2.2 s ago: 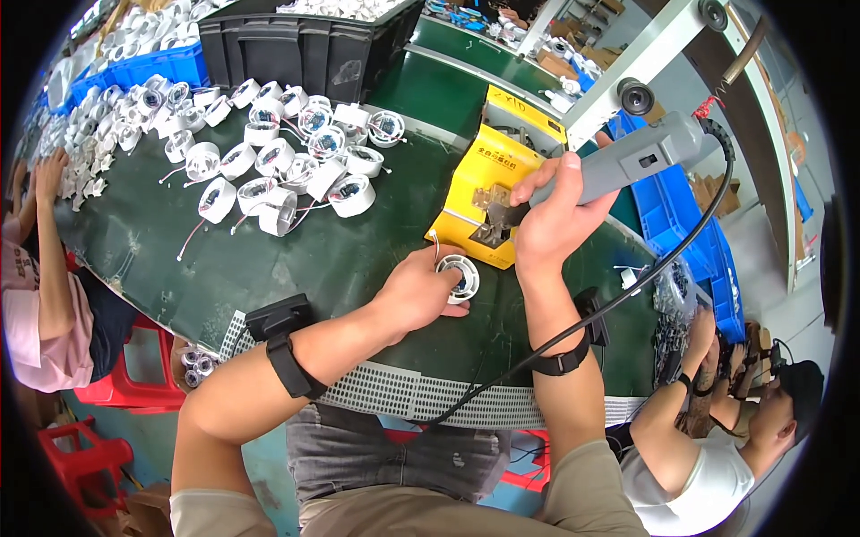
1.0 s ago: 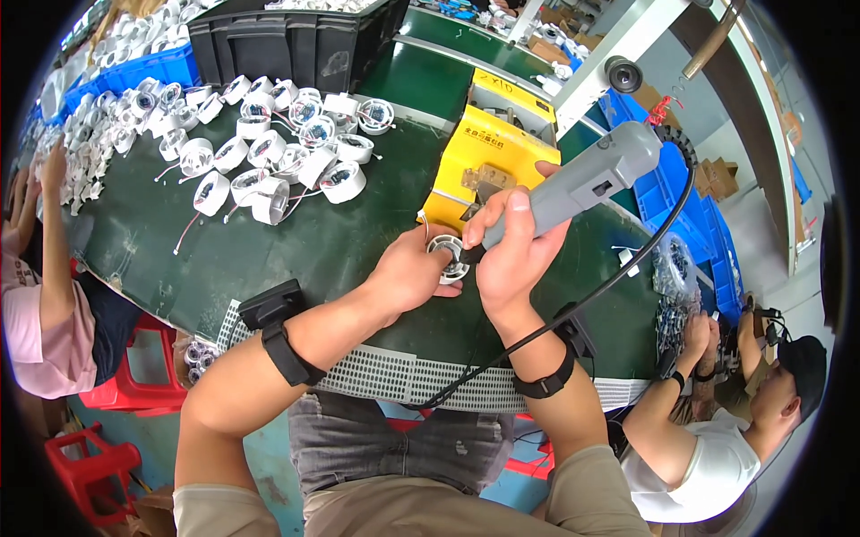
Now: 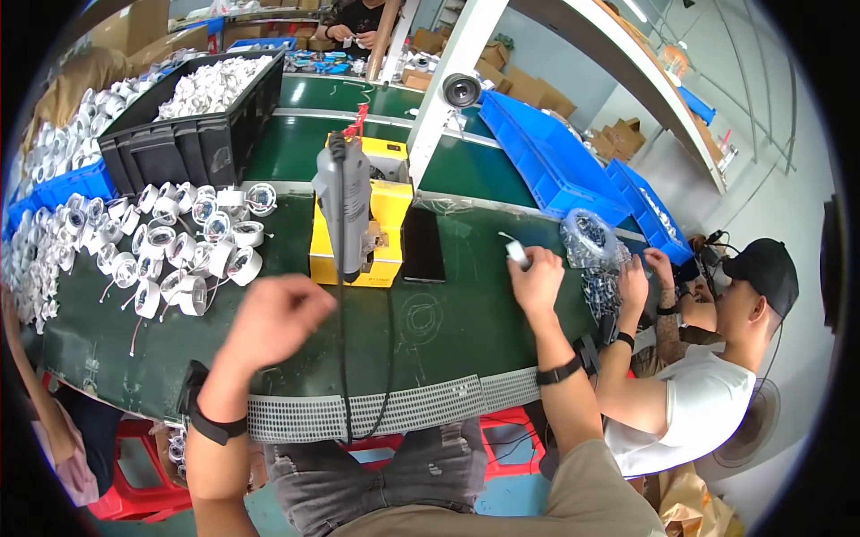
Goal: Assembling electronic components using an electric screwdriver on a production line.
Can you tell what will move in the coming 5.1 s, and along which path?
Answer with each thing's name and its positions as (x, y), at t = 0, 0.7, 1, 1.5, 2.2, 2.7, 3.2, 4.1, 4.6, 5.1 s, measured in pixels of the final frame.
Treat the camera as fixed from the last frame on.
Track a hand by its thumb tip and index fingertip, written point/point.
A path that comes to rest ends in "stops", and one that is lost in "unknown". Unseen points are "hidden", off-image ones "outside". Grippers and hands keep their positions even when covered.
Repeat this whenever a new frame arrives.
gray electric screwdriver: (344, 204) (344, 204) (344, 204) (344, 204) (344, 204) (344, 204) (344, 204) (341, 205) (439, 167) (422, 161)
white round housing with wires: (517, 255) (360, 328) (358, 318) (359, 314) (366, 321) (360, 304) (368, 312) (356, 316) stops
left hand: (321, 302)/(321, 304) (375, 312)/(383, 312) (380, 344)/(370, 297) (344, 287)/(370, 281) (362, 304)/(379, 293) (346, 285)/(362, 278) (358, 319)/(374, 266) (364, 306)/(372, 294) (360, 306)/(365, 299) (357, 302)/(362, 298)
right hand: (515, 263)/(529, 255) (383, 307)/(376, 295) (400, 306)/(394, 295) (399, 317)/(403, 318) (383, 329)/(388, 323) (408, 301)/(407, 293) (385, 319)/(382, 298) (364, 264)/(387, 226) (407, 168)/(418, 152) (386, 171)/(396, 157)

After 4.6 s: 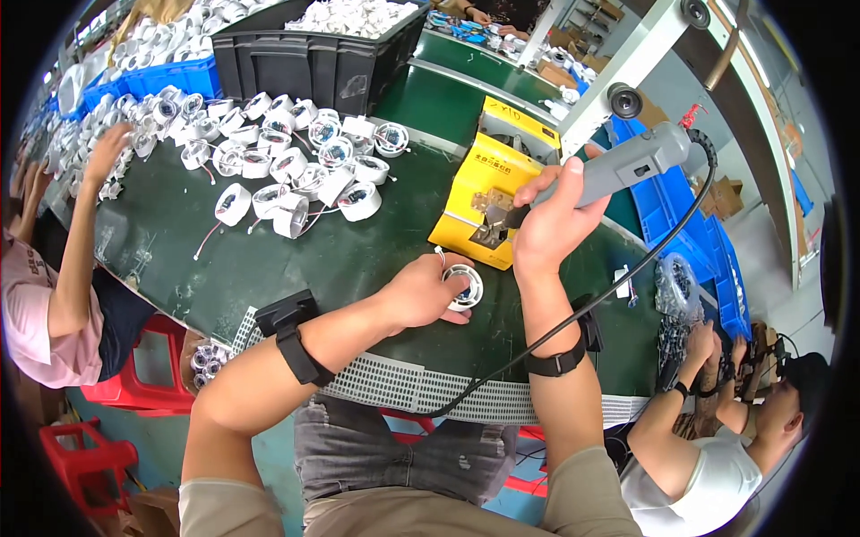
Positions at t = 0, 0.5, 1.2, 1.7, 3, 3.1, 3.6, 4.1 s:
gray electric screwdriver: (611, 172) (595, 159) (580, 217) (564, 217) (435, 140) stops
white round housing with wires: (623, 283) (623, 283) (623, 283) (623, 283) (513, 284) (506, 285) stops
left hand: (469, 279)/(472, 273) (467, 275)/(469, 272) (465, 273)/(472, 274) (463, 270)/(467, 270) (484, 264)/(495, 266) (483, 269)/(494, 268) (476, 314)/(490, 274) (470, 256)/(484, 263)
right hand: (574, 160)/(582, 147) (554, 154)/(561, 144) (534, 221)/(541, 194) (511, 232)/(515, 203) (485, 314)/(504, 250) (511, 294)/(510, 264) (511, 296)/(493, 291) (498, 290)/(496, 294)

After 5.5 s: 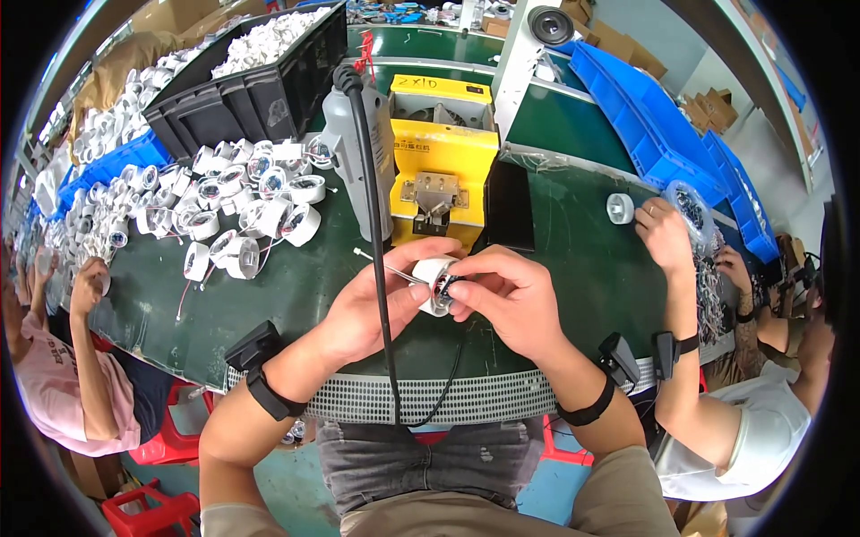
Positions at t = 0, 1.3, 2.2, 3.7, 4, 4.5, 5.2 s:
gray electric screwdriver: (360, 158) (527, 110) (495, 172) (387, 155) stops
white round housing with wires: (437, 286) (423, 283) (417, 279) hidden hidden hidden hidden
white round housing with wires: (619, 208) (619, 208) (619, 208) (564, 214) (453, 310) (436, 300) (431, 291)
left hand: (426, 292)/(454, 246) (433, 275)/(441, 262) (428, 268)/(437, 260) (399, 265)/(397, 256) (429, 265)/(465, 282) (439, 301)/(450, 271) (418, 271)/(440, 256)
right hand: (456, 291)/(452, 274) (482, 120)/(508, 86) (462, 187)/(484, 145) (554, 235)/(576, 201) (461, 334)/(455, 268) (467, 309)/(466, 294) (475, 293)/(476, 295)

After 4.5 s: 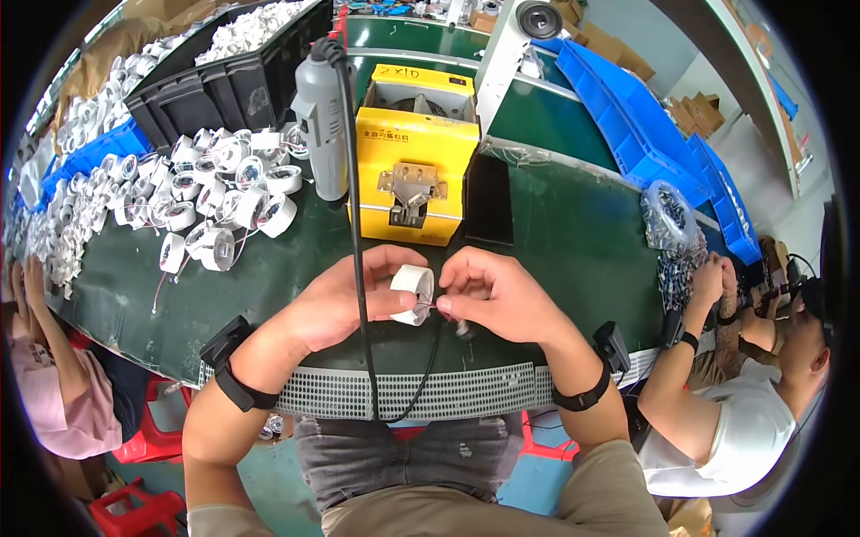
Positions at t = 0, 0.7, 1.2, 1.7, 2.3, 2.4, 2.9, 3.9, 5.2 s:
white round housing with wires: (411, 294) (406, 283) (412, 278) (409, 265) (418, 282) (413, 288) (419, 289) (408, 284) (405, 273)
left hand: (414, 295)/(425, 265) (393, 264)/(415, 249) (401, 280)/(426, 238) (394, 261)/(415, 239) (409, 287)/(436, 238) (409, 289)/(434, 242) (415, 281)/(428, 221) (422, 284)/(422, 258) (414, 267)/(419, 246)
right hand: (443, 303)/(442, 288) (451, 288)/(452, 289) (439, 273)/(434, 285) (456, 287)/(461, 266) (434, 287)/(436, 269) (429, 292)/(435, 272) (429, 294)/(434, 261) (429, 280)/(435, 268) (422, 271)/(422, 253)

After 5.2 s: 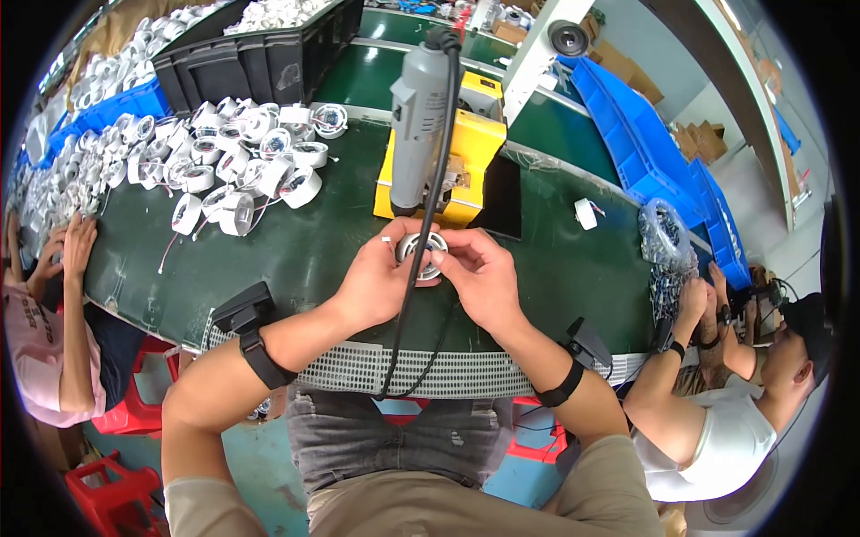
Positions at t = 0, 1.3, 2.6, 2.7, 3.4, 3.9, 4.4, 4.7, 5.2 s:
gray electric screwdriver: (419, 128) (419, 128) (522, 92) (525, 99) (501, 160) (485, 162) (363, 117) stops
white round housing with wires: (422, 255) (424, 256) (421, 253) (416, 250) (414, 249) (401, 253) hidden hidden hidden
white round housing with wires: (586, 213) (586, 213) (586, 213) (586, 213) (586, 213) (586, 213) (579, 209) (479, 241) (416, 261)
left hand: (430, 251)/(435, 232) (426, 251)/(437, 228) (421, 249)/(427, 237) (418, 246)/(424, 233) (415, 243)/(422, 235) (398, 244)/(407, 234) (301, 182)/(288, 178) (403, 250)/(425, 234) (425, 293)/(431, 245)
right hand: (436, 256)/(437, 239) (470, 262)/(458, 242) (486, 101)/(498, 89) (485, 112)/(496, 98) (465, 169)/(475, 143) (450, 189)/(449, 155) (569, 221)/(584, 210) (477, 265)/(497, 243) (468, 253)/(466, 248)

